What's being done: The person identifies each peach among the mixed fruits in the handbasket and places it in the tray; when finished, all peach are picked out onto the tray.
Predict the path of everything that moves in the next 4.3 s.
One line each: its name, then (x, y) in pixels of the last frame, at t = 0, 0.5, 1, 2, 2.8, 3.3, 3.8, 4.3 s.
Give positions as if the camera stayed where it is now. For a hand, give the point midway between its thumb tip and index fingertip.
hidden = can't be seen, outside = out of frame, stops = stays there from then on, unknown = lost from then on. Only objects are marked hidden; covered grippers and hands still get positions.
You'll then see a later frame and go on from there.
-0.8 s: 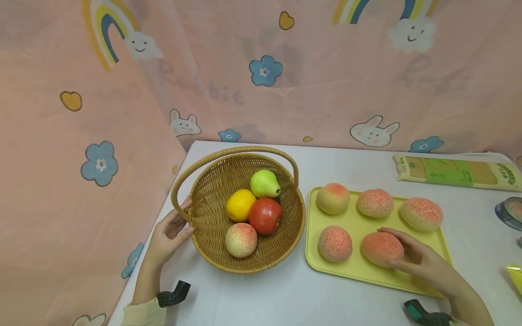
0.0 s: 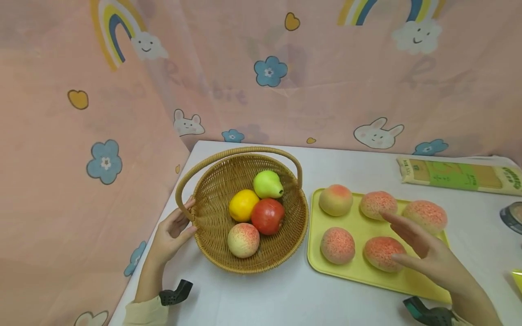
right hand: (392, 231) (333, 219) (273, 198) (242, 221) (249, 233) (246, 237) (244, 234) (241, 240)

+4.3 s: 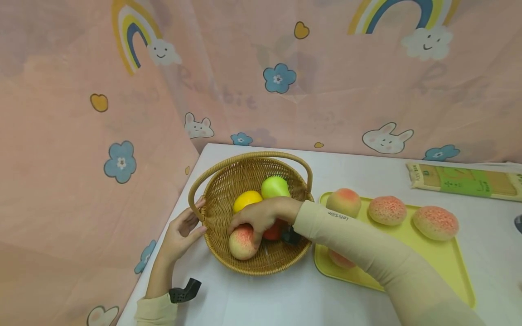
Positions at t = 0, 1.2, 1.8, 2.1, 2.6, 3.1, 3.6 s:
pink and yellow speckled peach: (244, 242) (237, 211) (262, 201) (287, 210) (355, 226) (443, 254) (446, 274)
right hand: (249, 241) (240, 212) (264, 200) (288, 207) (359, 221) (446, 245) (448, 258)

